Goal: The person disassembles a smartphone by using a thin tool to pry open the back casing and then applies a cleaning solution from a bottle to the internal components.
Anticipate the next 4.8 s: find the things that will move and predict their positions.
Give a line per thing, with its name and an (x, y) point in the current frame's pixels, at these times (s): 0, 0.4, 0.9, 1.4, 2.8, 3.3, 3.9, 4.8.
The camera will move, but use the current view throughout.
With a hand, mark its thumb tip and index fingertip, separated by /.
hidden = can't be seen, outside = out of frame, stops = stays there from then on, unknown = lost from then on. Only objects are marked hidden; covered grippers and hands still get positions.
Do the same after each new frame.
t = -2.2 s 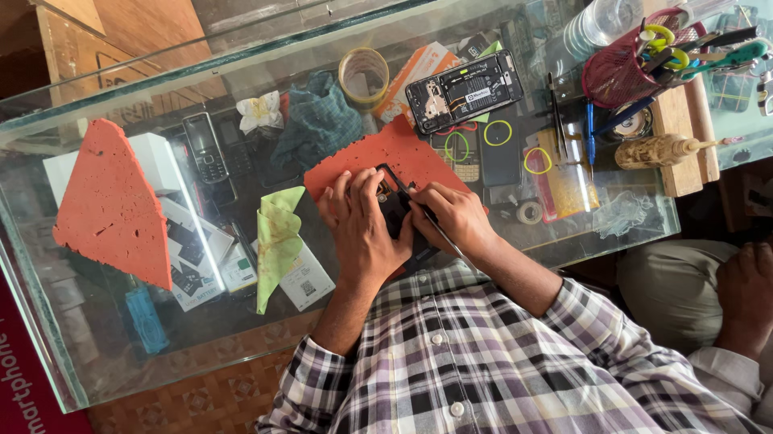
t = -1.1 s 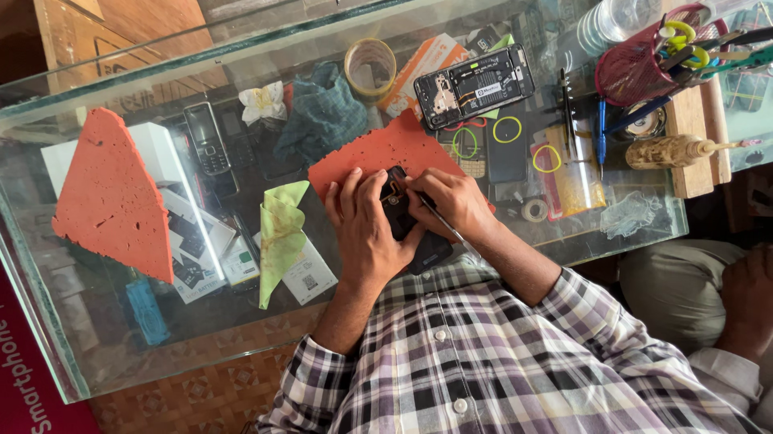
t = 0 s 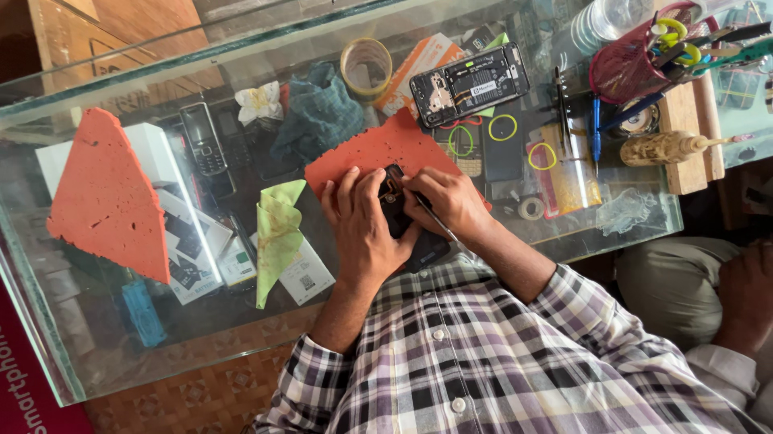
thin metal pry tool: (443, 225) (443, 219) (443, 221) (444, 220) (440, 220) (439, 220) (447, 225) (457, 240)
right hand: (407, 197)/(409, 186) (409, 191)/(407, 180) (411, 190)/(416, 184) (411, 190)/(415, 183) (408, 190)/(410, 181) (411, 192)/(419, 187) (420, 192)/(427, 192) (424, 204)/(433, 203)

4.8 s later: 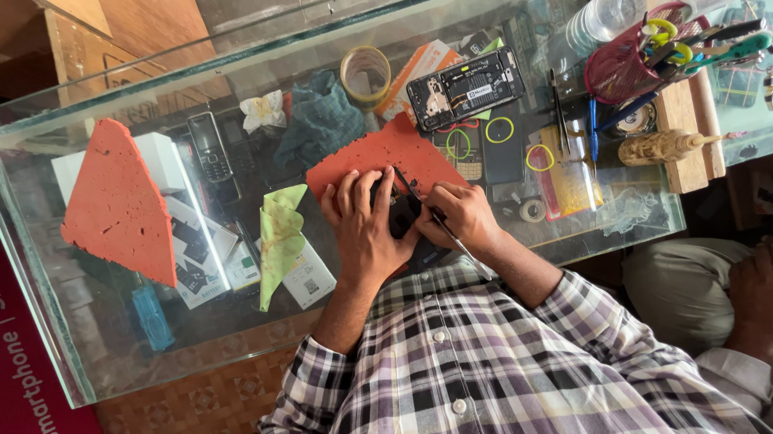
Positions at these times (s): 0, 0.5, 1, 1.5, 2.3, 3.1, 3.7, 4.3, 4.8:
thin metal pry tool: (458, 242) (462, 248) (468, 252) (465, 249) (487, 278) (490, 286) stops
right hand: (425, 207)/(433, 206) (434, 216)/(442, 218) (437, 217)/(442, 219) (434, 215)/(440, 217) (456, 243)/(467, 248) (460, 251)/(467, 253) (459, 256)/(466, 255) (459, 250)/(469, 252) (460, 257)/(468, 256)

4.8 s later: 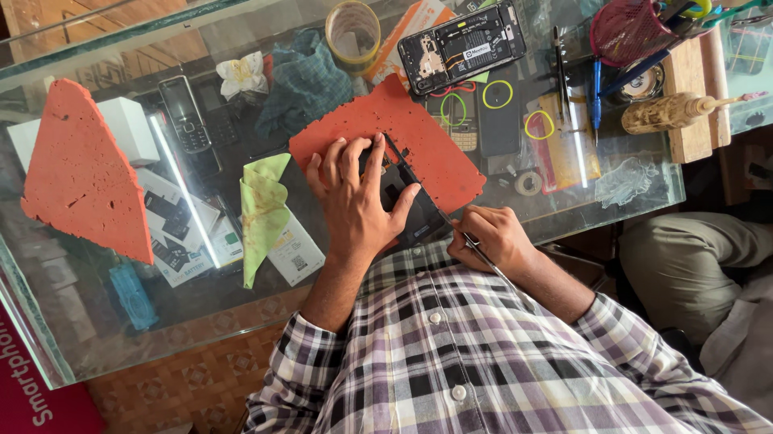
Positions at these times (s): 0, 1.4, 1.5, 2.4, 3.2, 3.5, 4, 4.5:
thin metal pry tool: (492, 264) (499, 261) (506, 263) (494, 268) (474, 243) (475, 246) (482, 261) (476, 250)
left hand: (416, 183)/(379, 138) (410, 165)/(374, 128) (410, 165)/(374, 128) (409, 164)/(375, 126) (405, 171)/(379, 131) stops
right hand: (458, 233)/(467, 233) (468, 229)/(478, 231) (466, 228)/(477, 231) (460, 233)/(471, 240) (441, 203)/(453, 207) (444, 205)/(456, 213) (456, 224)/(460, 227) (443, 214)/(447, 207)

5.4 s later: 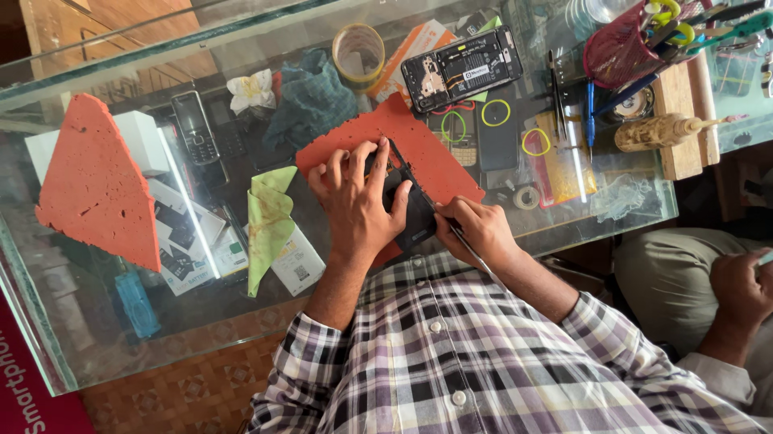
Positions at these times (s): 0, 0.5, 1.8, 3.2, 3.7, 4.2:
thin metal pry tool: (475, 256) (471, 256) (476, 274) (471, 267) stops
right hand: (439, 217)/(445, 213) (444, 222)/(449, 219) (452, 238)/(461, 240) (449, 232)/(451, 233) (443, 231)/(453, 233) (449, 235)/(457, 238)

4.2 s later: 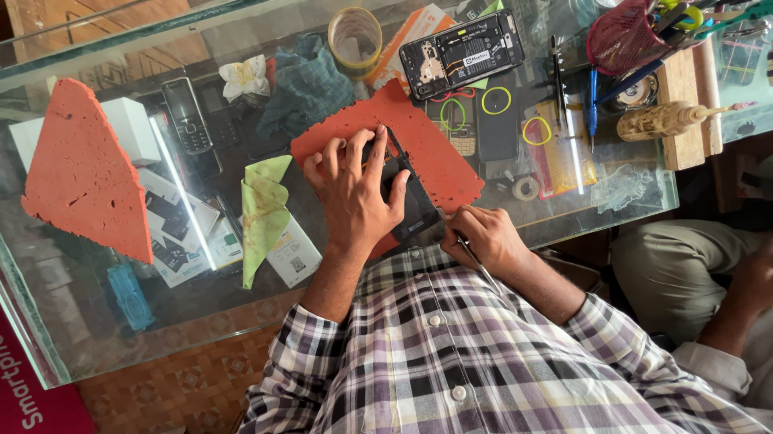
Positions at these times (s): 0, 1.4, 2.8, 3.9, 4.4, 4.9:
black phone back cover: (401, 188) (391, 184) (387, 174) stops
thin metal pry tool: (478, 263) (603, 172) stops
stained squeeze bottle with nozzle: (658, 121) (677, 111) (434, 199) (485, 163) (486, 180) (486, 200)
left hand: (407, 170)/(380, 129) (410, 208)/(339, 139) (387, 167)/(367, 135) (386, 183)/(367, 153) (384, 179)/(366, 146) (383, 178)/(366, 146)
right hand: (451, 226)/(459, 230) (639, 126)/(707, 110) (432, 219)/(428, 176) (475, 171)/(494, 137) (475, 190)/(491, 157) (475, 211)/(490, 178)

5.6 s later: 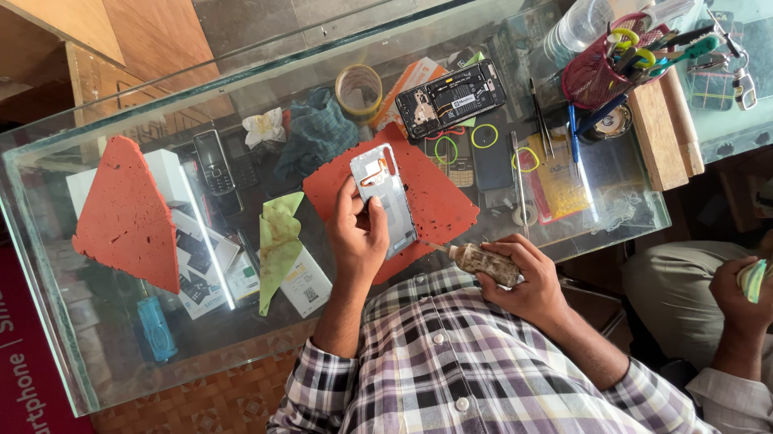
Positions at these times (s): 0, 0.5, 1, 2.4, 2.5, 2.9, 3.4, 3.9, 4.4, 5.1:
black phone back cover: (384, 200) (379, 187) (380, 191) (395, 228) stops
stained squeeze bottle with nozzle: (486, 263) (484, 271) (499, 259) (567, 178) stops
teal toothbrush: (681, 55) (681, 55) (681, 55) (694, 59) (691, 61) (547, 124) (380, 197) (388, 200) (412, 221) (414, 232)
left hand: (377, 200)/(361, 172) (368, 194)/(342, 169) (369, 196)/(344, 172) (385, 208)/(362, 181) (386, 209)/(363, 183) (385, 207)/(359, 182) (385, 207)/(364, 186) (385, 205)/(360, 182) stops
right hand: (480, 275)/(486, 244) (479, 285)/(485, 249) (493, 271)/(503, 240) (658, 79)/(671, 85) (660, 75)/(666, 81) (726, 97)/(699, 109) (407, 211)/(381, 184) (426, 218)/(397, 187) (446, 243)/(419, 206) (451, 253)/(420, 214)

